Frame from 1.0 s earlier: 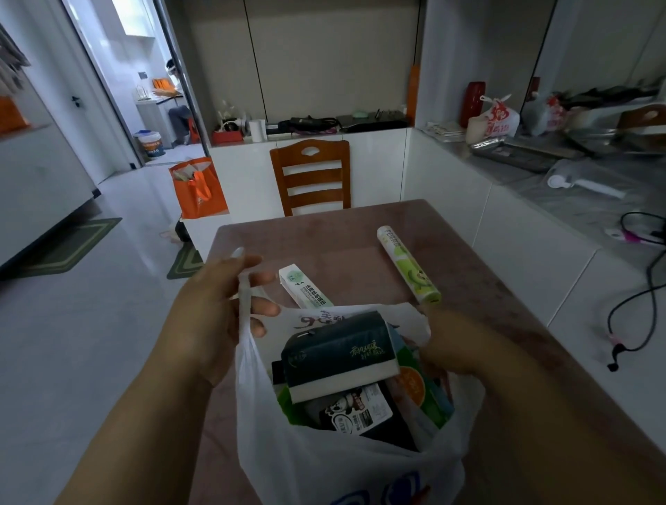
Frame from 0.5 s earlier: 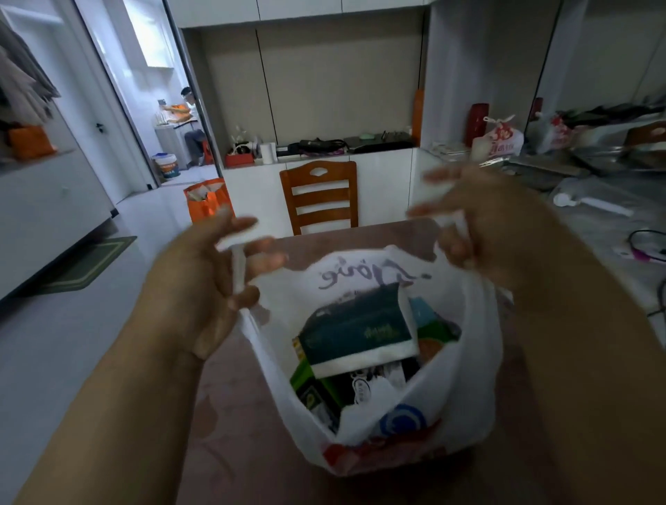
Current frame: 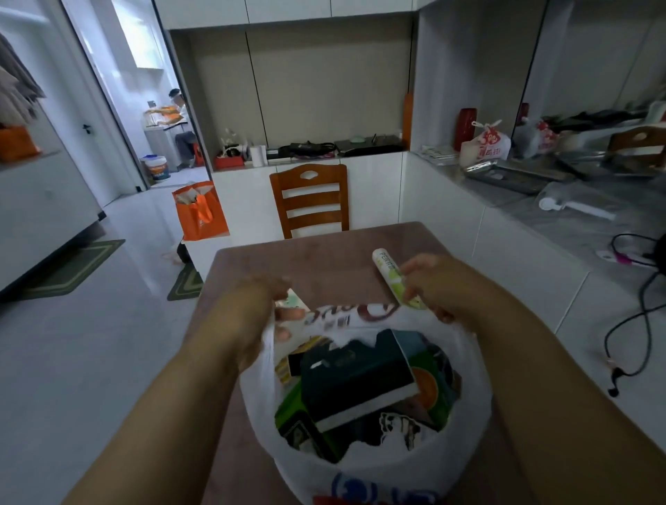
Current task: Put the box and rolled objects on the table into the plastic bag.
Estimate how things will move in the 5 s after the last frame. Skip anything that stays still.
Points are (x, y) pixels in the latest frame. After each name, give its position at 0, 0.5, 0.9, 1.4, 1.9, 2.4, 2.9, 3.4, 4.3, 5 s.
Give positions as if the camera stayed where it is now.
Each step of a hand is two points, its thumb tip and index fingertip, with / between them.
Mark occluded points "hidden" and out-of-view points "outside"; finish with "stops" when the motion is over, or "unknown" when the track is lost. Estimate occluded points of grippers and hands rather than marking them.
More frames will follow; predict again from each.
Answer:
white plastic shopping bag with cartoon face: (366, 411) (375, 394) (375, 394) (375, 394) (375, 394) (375, 394) (375, 394) (369, 415) (358, 402) (357, 393)
long pale green aluminum foil box: (295, 302) (295, 302) (295, 302) (305, 318) (326, 261) (334, 242) (373, 336) (389, 407) (355, 310) (372, 272)
white and green plastic wrap roll: (395, 277) (395, 277) (395, 277) (400, 287) (359, 244) (357, 212) (363, 247) (395, 268) (361, 346) (352, 301)
left hand: (287, 281)/(298, 280) (244, 242)/(251, 267) (295, 270)/(298, 295) (324, 309)/(310, 306) (320, 242)/(304, 235) (316, 194)/(334, 207) (335, 217)/(369, 229) (311, 277)/(319, 281) (221, 232)/(260, 267) (217, 217)/(267, 256)
right hand: (408, 283)/(402, 282) (424, 231)/(444, 241) (386, 267)/(404, 270) (388, 300)/(410, 285) (355, 254)/(360, 257) (353, 194)/(340, 211) (350, 221)/(331, 241) (369, 247)/(366, 251) (376, 383)/(359, 279) (359, 354)/(378, 253)

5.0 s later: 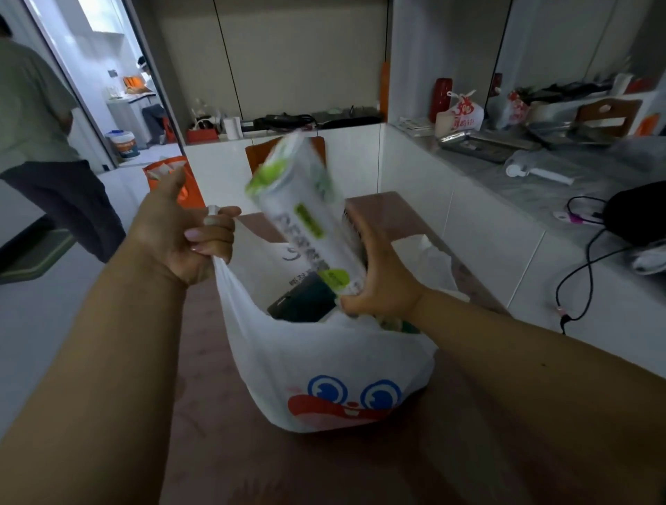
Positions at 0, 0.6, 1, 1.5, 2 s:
white plastic shopping bag with cartoon face: (333, 344) (337, 340) (338, 331) (328, 263) (330, 274)
long pale green aluminum foil box: (335, 213) (341, 289) stops
white and green plastic wrap roll: (323, 250) (398, 318) hidden hidden hidden
left hand: (188, 168)/(239, 207) (208, 169)/(244, 203) (216, 153)/(252, 194) (252, 115)/(262, 153) (272, 160)/(269, 172)
right hand: (330, 298)/(345, 205) (388, 263)/(400, 215) (408, 174)/(407, 149) (386, 135)/(386, 115) (376, 171)/(387, 140)

